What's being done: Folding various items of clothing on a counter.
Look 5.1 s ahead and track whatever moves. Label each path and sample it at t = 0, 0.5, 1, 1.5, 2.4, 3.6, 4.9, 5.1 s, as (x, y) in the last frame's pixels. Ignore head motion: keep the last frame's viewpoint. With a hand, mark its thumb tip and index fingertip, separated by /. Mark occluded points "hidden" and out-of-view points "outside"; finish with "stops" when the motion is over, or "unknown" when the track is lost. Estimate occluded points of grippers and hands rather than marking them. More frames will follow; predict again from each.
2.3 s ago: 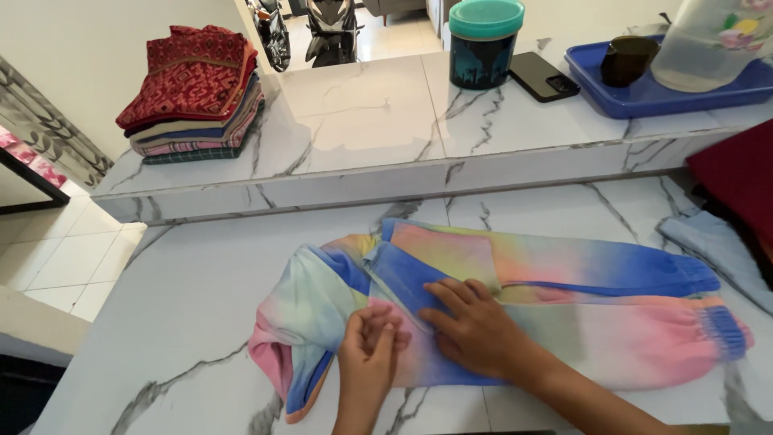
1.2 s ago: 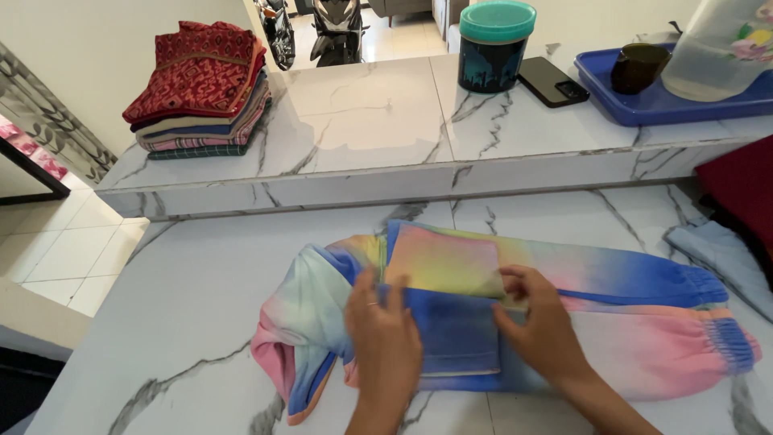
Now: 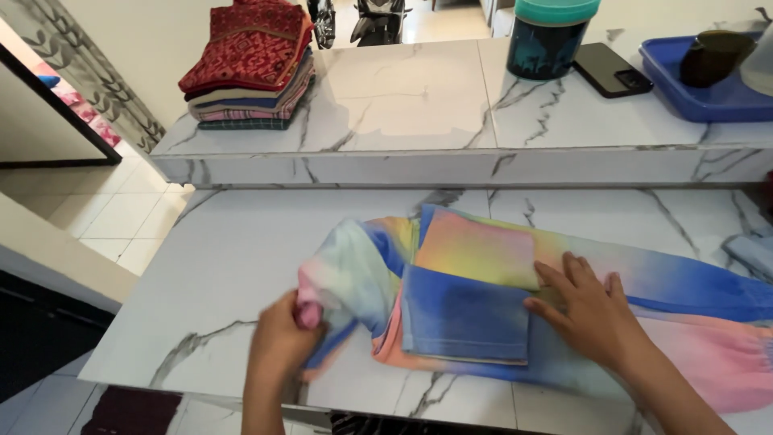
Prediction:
pastel tie-dye hooded outfit: (495, 296) (531, 296) (539, 307) (541, 323) (477, 294) (465, 301) (489, 290) (486, 287)
left hand: (333, 329)/(314, 307) (495, 278)/(503, 243) (526, 357)/(526, 280) (592, 364)/(575, 294) (542, 331)/(541, 286) (395, 265)/(376, 314) (446, 297)/(391, 257) (468, 280)/(432, 233)
right hand: (530, 303)/(539, 262) (555, 266)/(542, 257) (551, 289)/(578, 234) (664, 303)/(690, 268) (598, 185)/(621, 174) (417, 379)/(430, 290) (542, 275)/(562, 236) (513, 258)/(537, 217)

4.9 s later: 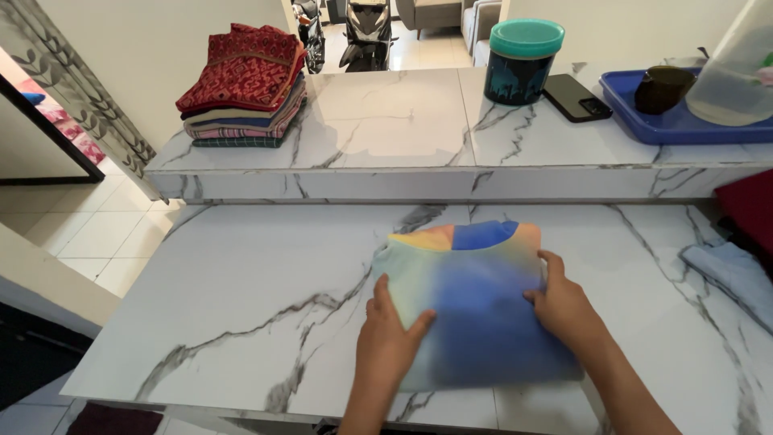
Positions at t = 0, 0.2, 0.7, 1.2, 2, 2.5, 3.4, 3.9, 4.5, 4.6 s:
pastel tie-dye hooded outfit: (473, 308) (471, 305) (479, 299) (479, 299) (479, 299) (479, 299) (479, 299) (479, 299) (390, 270) (384, 277)
stack of folded clothes with red batik shirt: (245, 85) (245, 85) (245, 85) (245, 85) (234, 88) (317, 124) (476, 275) (478, 277) (479, 278) (470, 277)
left hand: (434, 314)/(380, 275) (456, 297)/(420, 252) (448, 283)/(406, 236) (175, 117)/(164, 121) (192, 99)/(205, 117) (265, 137)/(254, 141) (427, 275)/(392, 242) (390, 269)/(366, 265) (390, 254)/(410, 269) (398, 262)/(407, 263)
right hand: (526, 292)/(543, 254) (498, 276)/(519, 236) (446, 266)/(471, 219) (309, 97)/(317, 121) (261, 63)/(258, 78) (347, 94)/(335, 103) (520, 254)/(505, 282) (533, 257)/(542, 257) (531, 255)/(515, 294) (525, 253)/(509, 286)

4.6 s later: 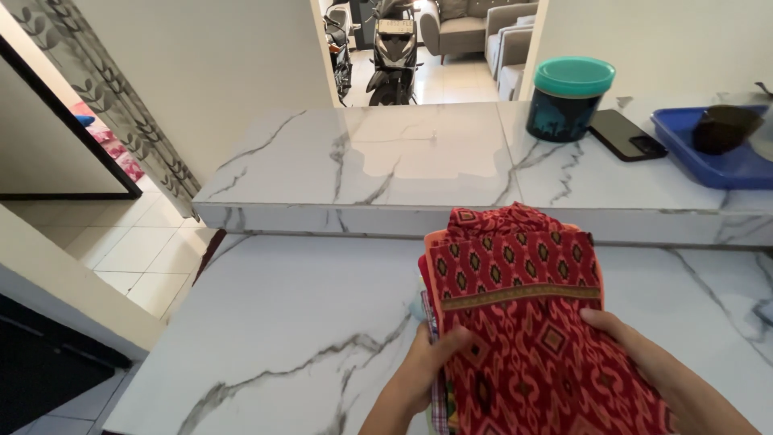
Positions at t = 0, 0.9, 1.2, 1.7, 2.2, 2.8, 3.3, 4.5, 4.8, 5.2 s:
pastel tie-dye hooded outfit: (418, 312) (323, 170) (319, 203) (298, 195) (283, 183) stops
stack of folded clothes with red batik shirt: (525, 332) (299, 84) (301, 125) (293, 127) (273, 120) stops
maroon Labubu T-shirt: outside outside outside outside outside outside outside (750, 296) (758, 350) (638, 331)
left hand: (455, 319)/(457, 313) (239, 68)/(255, 76) (248, 104)/(266, 117) (269, 85)/(260, 73) (307, 125)/(272, 108) (686, 277)/(649, 236) outside (703, 290)/(694, 259) (715, 299)/(714, 249) (552, 293)/(552, 292)
right hand: (588, 311)/(567, 343) (319, 56)/(306, 70) (317, 94)/(307, 114) (306, 101)/(341, 118) (368, 138)/(376, 152) (663, 298)/(657, 271) outside outside outside (718, 312)/(724, 302)

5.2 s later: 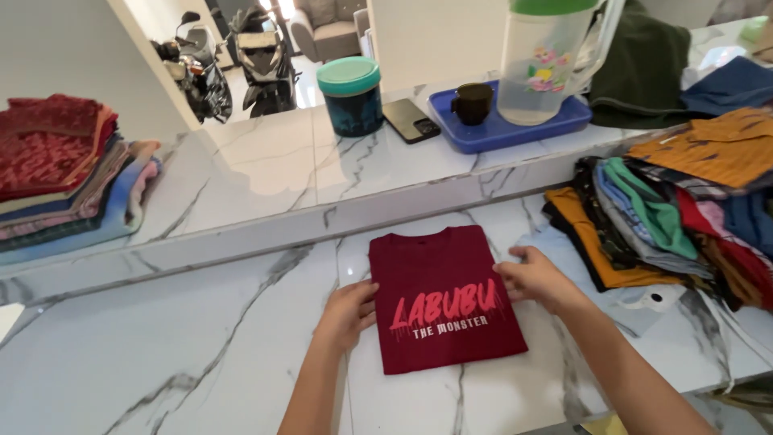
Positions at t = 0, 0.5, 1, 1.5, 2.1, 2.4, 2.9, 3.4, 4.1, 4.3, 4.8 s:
maroon Labubu T-shirt: (443, 300) (401, 308) (127, 185) (50, 144) (40, 152) stops
orange patterned collared shirt: (713, 145) (713, 145) (713, 145) (713, 145) (713, 145) (713, 145) (713, 145) (713, 145) (719, 145) (678, 132) (528, 212)
left hand: (372, 286)/(379, 282) (351, 285)/(341, 268) (36, 183)/(38, 150) outside (18, 139)/outside (24, 145)/(7, 130) (89, 198)/(60, 168) (378, 223)/(375, 190) (543, 240)/(546, 225) (557, 238)/(557, 219) (520, 159)/(510, 150)
right hand: (498, 265)/(510, 253) (434, 277)/(436, 259) (170, 132)/(172, 111) (81, 120)/(91, 110) (21, 144)/(39, 103) (16, 152)/(48, 120) (110, 194)/(134, 173) (394, 238)/(396, 222) (741, 153)/outside (699, 107)/(708, 123) (570, 172)/(585, 111)

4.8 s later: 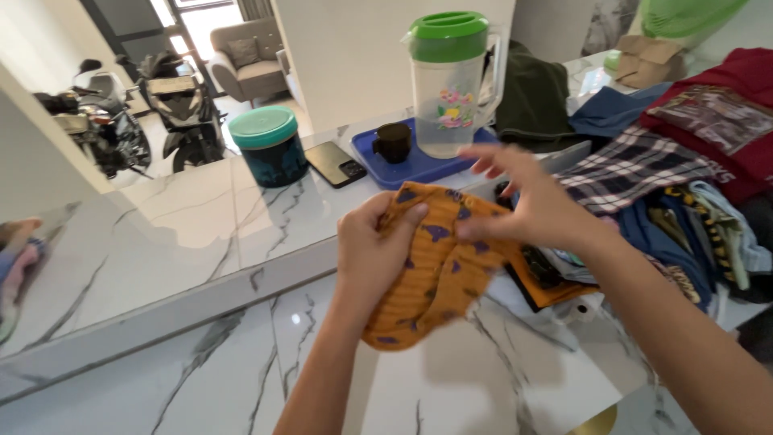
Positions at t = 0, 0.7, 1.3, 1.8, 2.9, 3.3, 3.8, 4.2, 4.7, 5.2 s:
orange patterned collared shirt: (432, 260) (371, 378) (375, 372) (226, 375) outside outside stops
light blue garment: (531, 312) (531, 312) (531, 312) (531, 312) (531, 312) (531, 312) (531, 312) (479, 294) (497, 298) (497, 298)
left hand: (420, 206)/(412, 197) (347, 417)/(364, 388) (358, 376)/(327, 354) (200, 379)/(213, 350) outside outside (31, 241)/(28, 205) (377, 260)/(381, 241) (539, 265)/(543, 260) (584, 225)/(570, 221)
right hand: (468, 214)/(471, 156) (408, 381)/(403, 366) (409, 357)/(440, 304) (306, 353)/(305, 321) outside outside (68, 268)/(83, 234) (429, 286)/(427, 268) (647, 253)/(639, 240) (594, 226)/(587, 210)

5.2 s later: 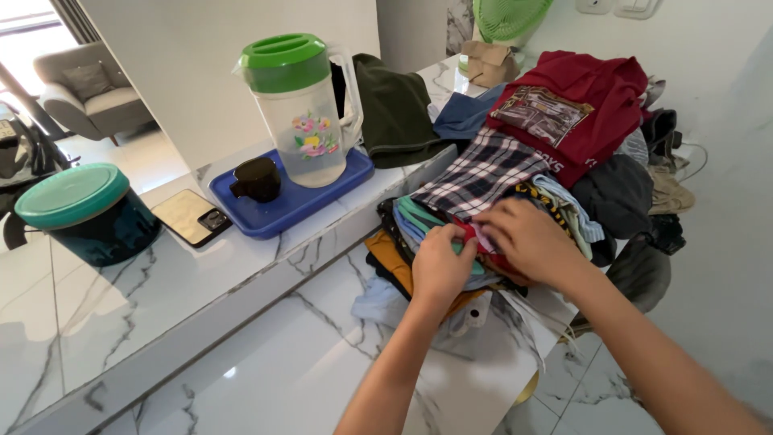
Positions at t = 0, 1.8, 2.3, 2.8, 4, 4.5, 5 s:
plaid shirt with grey sleeves and hood: (483, 173) (159, 199) outside outside outside outside outside
right hand: (483, 240)/(474, 224) (303, 318)/(312, 228) (243, 171)/(253, 163) (222, 136)/(212, 122) outside outside outside

